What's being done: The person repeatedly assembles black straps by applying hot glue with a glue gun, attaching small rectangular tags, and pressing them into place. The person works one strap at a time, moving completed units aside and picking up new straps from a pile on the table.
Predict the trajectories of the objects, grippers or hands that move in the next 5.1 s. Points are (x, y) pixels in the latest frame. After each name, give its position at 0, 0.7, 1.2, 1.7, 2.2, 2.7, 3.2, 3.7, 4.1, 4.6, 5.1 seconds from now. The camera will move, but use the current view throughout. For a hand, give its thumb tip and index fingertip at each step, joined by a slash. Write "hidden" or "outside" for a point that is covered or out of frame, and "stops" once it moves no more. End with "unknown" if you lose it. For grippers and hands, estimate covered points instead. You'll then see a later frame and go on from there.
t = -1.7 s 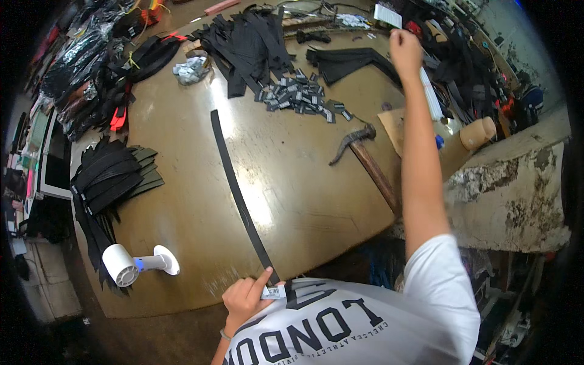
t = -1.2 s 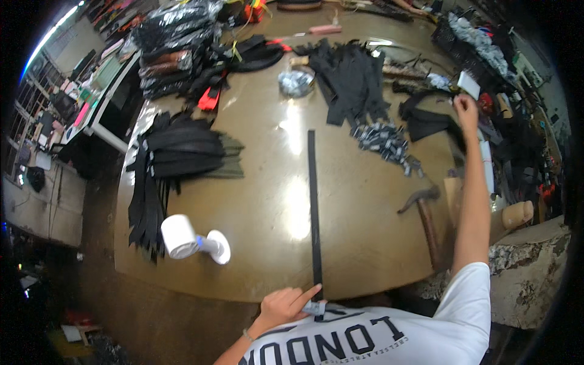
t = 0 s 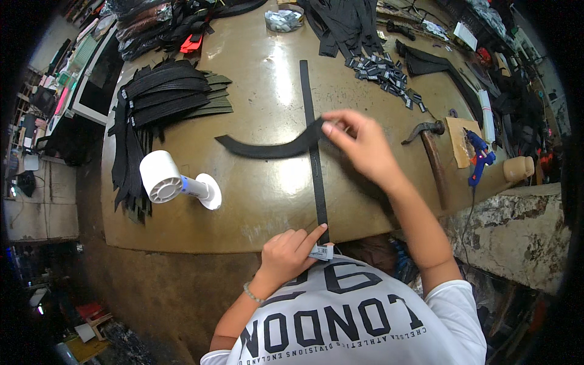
wide V-shaped black strap: (319, 126) (319, 162) (321, 169) stops
blue hot glue gun: (480, 155) (480, 155) (480, 155) (422, 129) (361, 152) (479, 135) (486, 155) stops
bunch of white printed labels: (321, 253) (321, 254) (311, 189) (308, 191) (307, 185) (288, 187) (275, 195) (267, 191) (266, 187) (285, 194) (285, 189)
left hand: (326, 245)/(323, 224) (325, 246)/(323, 225) (302, 192)/(311, 168) (305, 185)/(303, 167) (299, 190)/(302, 166) (294, 179)/(289, 160) (244, 165)/(266, 167) (242, 174)/(267, 155) (247, 171)/(257, 145) (263, 176)/(288, 164) (261, 171)/(288, 163)
right hand: (324, 127)/(324, 118) (323, 166)/(323, 156) (353, 175)/(359, 153) (420, 139)/(431, 121) (354, 163)/(367, 133) (476, 137)/(483, 137) (313, 209)/(314, 194) (293, 217)/(288, 207) (308, 205)/(300, 199) (292, 194)/(299, 191) (324, 184)/(323, 167)

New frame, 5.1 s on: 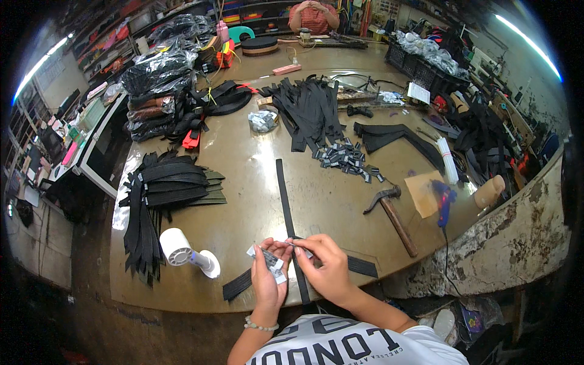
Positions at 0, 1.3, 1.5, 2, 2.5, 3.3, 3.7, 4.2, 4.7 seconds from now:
narrow black strap: (290, 228) (290, 228) (290, 228) (290, 228) (290, 228) (290, 228) (290, 228) (290, 228) (298, 245)
bunch of white printed labels: (270, 261) (280, 247) (282, 251) (258, 259) (238, 263) (281, 278) (281, 279) (284, 312) (291, 294)
small black and grey tag: hidden hidden hidden (374, 169) (371, 168) (313, 257) (310, 258) stops
left hand: (251, 248)/(271, 241) (250, 238)/(282, 222) (261, 238)/(283, 223) (249, 248)/(264, 239) (243, 254)/(252, 248) (289, 271)/(285, 262) (289, 271)/(284, 261) (293, 301)/(297, 292) (301, 292)/(296, 284)
right hand: (297, 254)/(296, 242) (295, 254)/(290, 250) (300, 253)/(302, 240) (379, 178)/(379, 177) (375, 171)/(375, 164) (316, 261)/(313, 252) (318, 265)/(314, 259) (310, 261)/(313, 250) (306, 262)/(314, 250)

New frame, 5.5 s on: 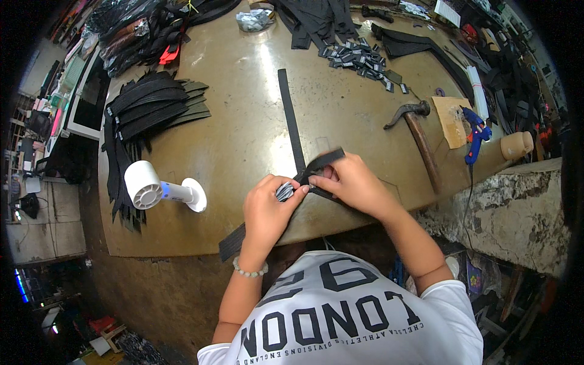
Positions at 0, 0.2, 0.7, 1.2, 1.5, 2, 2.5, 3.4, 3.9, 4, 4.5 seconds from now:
narrow black strap: (300, 164) (298, 165) (299, 159) (300, 161) (300, 161) (300, 161) (300, 161) (317, 158) (295, 157) (297, 162) (308, 192)
wide V-shaped black strap: (304, 181) (304, 181) (304, 181) (304, 181) (304, 181) (304, 181) (304, 181) (314, 184) (302, 180) (298, 170) (302, 179)
hammer with wooden handle: (418, 134) (418, 134) (418, 134) (418, 134) (418, 134) (406, 141) (342, 184) (413, 122) stops
bunch of white printed labels: (285, 192) (285, 190) (291, 194) (294, 196) (296, 196) (268, 212) (280, 214) (289, 214) (284, 181) (280, 185) (291, 186)
left hand: (304, 190)/(292, 188) (307, 187)/(291, 182) (307, 191)/(301, 171) (305, 192)/(304, 170) (305, 193)/(304, 170) (276, 197)/(273, 185) (291, 207)/(280, 194) (305, 207)/(295, 191) (297, 181)/(287, 179) (293, 179)/(282, 169) (297, 184)/(295, 160)
right hand: (316, 184)/(319, 168) (306, 179)/(305, 165) (306, 149)/(319, 145) (338, 200)/(318, 186) (337, 204)/(319, 186) (399, 147)/(406, 144) (340, 196)/(356, 196) (310, 190)/(322, 190) (298, 173)/(287, 144) (301, 202)/(278, 179) (311, 187)/(299, 175)

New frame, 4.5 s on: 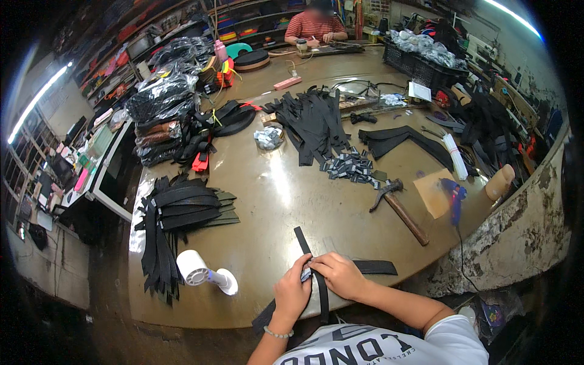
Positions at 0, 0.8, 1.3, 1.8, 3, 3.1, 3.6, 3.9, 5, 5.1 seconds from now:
blue hot glue gun: (455, 195) (455, 195) (357, 245) (346, 254) (450, 199) stops
bunch of white printed labels: (306, 275) (302, 271) (308, 282) (307, 282) (303, 287) (301, 286) (288, 282) (285, 289) (310, 295) (310, 296)
white printed label: hidden hidden hidden hidden (316, 270) (321, 268) (323, 296) (321, 302) (329, 283) (329, 284)
left hand: (310, 273)/(308, 255) (304, 274)/(293, 250) (313, 279)/(310, 270) (311, 276)/(307, 268) (308, 274)/(303, 253) (309, 273)/(303, 252) (290, 268)/(291, 251) (284, 276)/(283, 261) (325, 286)/(321, 283) (323, 287)/(319, 286)
right hand: (322, 275)/(311, 266) (449, 209)/(468, 206) (354, 258)/(355, 232) (344, 263)/(349, 240) (324, 282)/(321, 278) (328, 277)/(327, 272) (337, 307)/(331, 300) (344, 319)/(335, 311) (336, 292)/(332, 283) (337, 285)/(333, 277)

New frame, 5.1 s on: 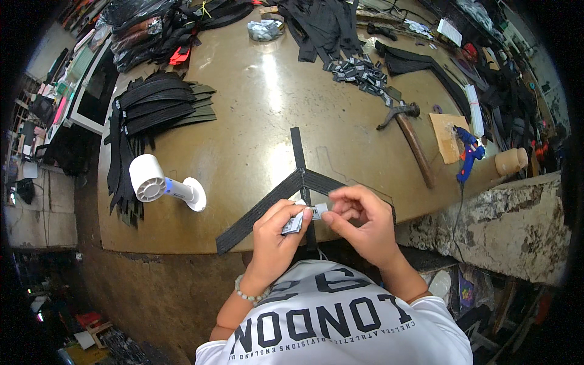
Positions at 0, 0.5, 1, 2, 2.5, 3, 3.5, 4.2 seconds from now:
narrow black strap: (306, 191) (306, 191) (306, 191) (317, 184) (307, 163) (296, 150) (296, 150) outside
wide V-shaped black strap: (303, 178) (303, 178) (303, 178) (303, 178) (303, 178) (303, 178) (303, 178) outside
hammer with wooden handle: (410, 136) (410, 136) (410, 136) (410, 136) (410, 136) (403, 140) (334, 191) (415, 155)
bunch of white printed labels: (293, 223) (283, 225) (282, 188) (286, 188) (300, 186) (276, 187) (281, 199) hidden
white printed label: (318, 211) (313, 215) (299, 181) (296, 182) (295, 182) (293, 181) (293, 181) hidden
left hand: (310, 213)/(305, 211) (307, 216)/(302, 210) (294, 184)/(284, 184) (296, 184)/(292, 179) (307, 187)/(299, 169) (278, 187)/(277, 163) (286, 194)/(277, 180) outside
right hand: (328, 214)/(325, 202) (322, 214)/(317, 210) (306, 180)/(314, 179) (314, 165)/(301, 159) (310, 138)/(305, 129) (399, 148)/(400, 158) (332, 203)/(346, 200) (416, 158)/(428, 161)

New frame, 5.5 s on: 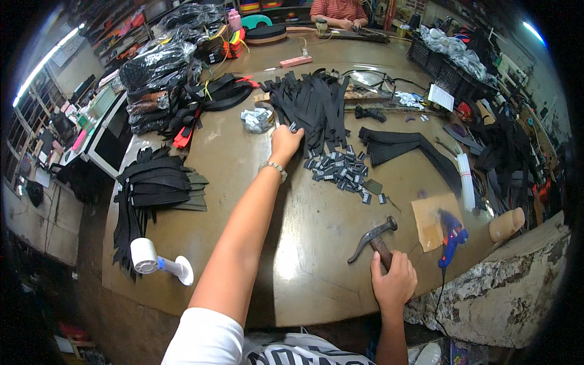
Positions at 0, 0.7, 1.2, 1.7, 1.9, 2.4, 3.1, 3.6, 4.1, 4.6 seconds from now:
blue hot glue gun: (453, 235) (453, 235) (453, 235) (453, 235) (453, 235) (453, 235) (455, 212) (301, 261) (317, 242) (450, 226)
bunch of white printed labels: (294, 128) (283, 129) (261, 148) (249, 314) (259, 322) (266, 327) (266, 326) (266, 327) (266, 327) (260, 329)
narrow black strap: hidden (280, 125) (271, 131) (276, 253) (272, 259) (270, 250) stops
left hand: (300, 132)/(292, 137) (295, 129)/(285, 134) (270, 139)/(263, 153) (264, 315)/(259, 310) (270, 319)/(266, 313) (279, 328)/(276, 312) (279, 328)/(276, 312) (280, 329)/(277, 312) (279, 328)/(277, 311) (276, 329)/(271, 316)
right hand: (376, 256)/(391, 257) (375, 255)/(389, 257) (377, 255)/(391, 253) (260, 281)/(264, 284) (274, 200)/(278, 201) (269, 176)/(281, 166) (445, 211)/(458, 206) (296, 273)/(310, 247) (314, 255)/(330, 230) (477, 176)/(489, 165)

